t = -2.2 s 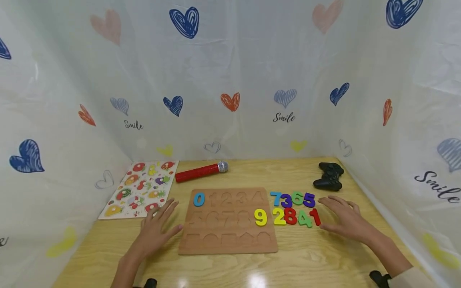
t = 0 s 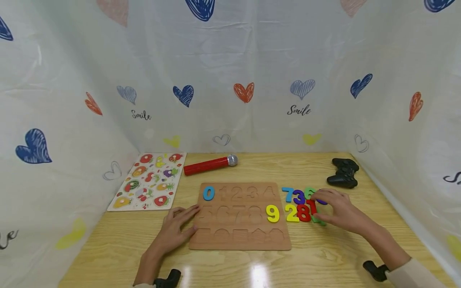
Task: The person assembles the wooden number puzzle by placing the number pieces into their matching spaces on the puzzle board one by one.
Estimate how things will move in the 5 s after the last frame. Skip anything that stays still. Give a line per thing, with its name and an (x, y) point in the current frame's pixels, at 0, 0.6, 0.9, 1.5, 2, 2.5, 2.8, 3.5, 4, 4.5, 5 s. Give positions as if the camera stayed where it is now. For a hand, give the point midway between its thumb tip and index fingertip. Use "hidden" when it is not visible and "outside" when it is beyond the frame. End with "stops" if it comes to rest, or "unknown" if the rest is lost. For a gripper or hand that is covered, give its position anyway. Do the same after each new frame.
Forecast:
red number 1 piece: (312, 206) (297, 204) (290, 201) (278, 198) (271, 198) (263, 197) (259, 196) (253, 195) (247, 194) (241, 194) (235, 195)
right hand: (312, 210) (297, 207) (289, 205) (278, 203) (269, 201) (261, 201) (258, 200) (251, 199) (245, 199) (240, 199) (233, 199)

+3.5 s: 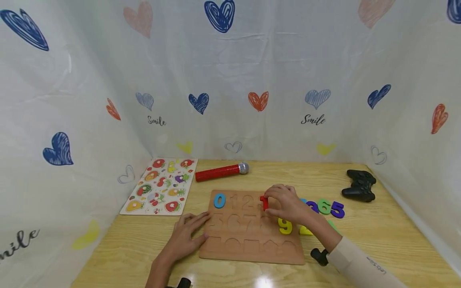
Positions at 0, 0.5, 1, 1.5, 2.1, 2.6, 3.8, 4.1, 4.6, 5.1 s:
red number 1 piece: (265, 203) (259, 203) (253, 202) (247, 202) (241, 202) (237, 202) stops
right hand: (263, 207) (257, 207) (252, 207) (245, 207) (239, 206) (235, 205) (231, 205) (231, 205) (234, 203) (249, 207)

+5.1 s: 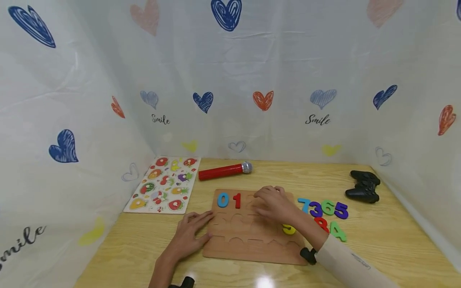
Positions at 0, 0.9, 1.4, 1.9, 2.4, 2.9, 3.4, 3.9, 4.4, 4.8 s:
yellow number 2 piece: (308, 223) (308, 223) (308, 223) (308, 223) (309, 226) (309, 225) (309, 223) (303, 217) (296, 214) (292, 212)
right hand: (253, 207) (284, 217) (293, 222) (302, 228) (306, 228) (307, 228) (307, 226) (301, 222) (294, 218) (290, 216)

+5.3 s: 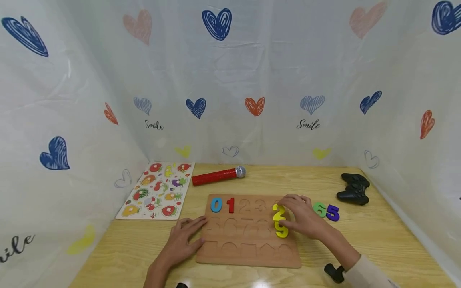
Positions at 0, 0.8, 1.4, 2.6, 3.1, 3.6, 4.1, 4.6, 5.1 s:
yellow number 2 piece: (279, 212) (271, 210) (263, 208) (252, 205) (248, 205) stops
right hand: (275, 217) (268, 214) (259, 213) (249, 209) (245, 208) (242, 208) (242, 208) (243, 208) (255, 209)

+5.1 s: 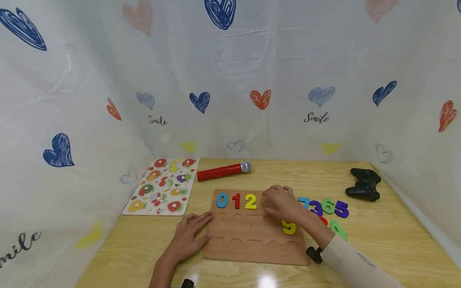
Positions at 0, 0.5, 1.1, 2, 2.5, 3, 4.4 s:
purple number 3 piece: (316, 208) (316, 208) (316, 208) (316, 208) (317, 209) (316, 207) (306, 202)
right hand: (261, 206) (278, 208) (295, 210) (311, 211) (312, 212) (313, 210) (303, 206)

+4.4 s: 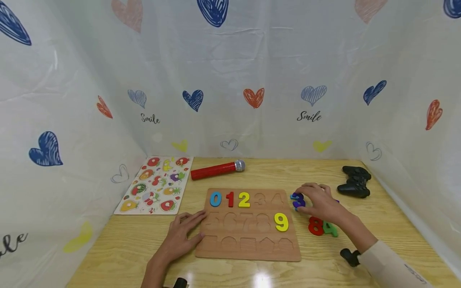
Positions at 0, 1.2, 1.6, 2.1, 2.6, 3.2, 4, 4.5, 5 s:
purple number 3 piece: (298, 200) (283, 198) (279, 199) (274, 197) (270, 197) (265, 198) (262, 199) stops
right hand: (296, 204) (280, 203) (276, 202) (270, 202) (267, 201) (262, 201) (257, 202) stops

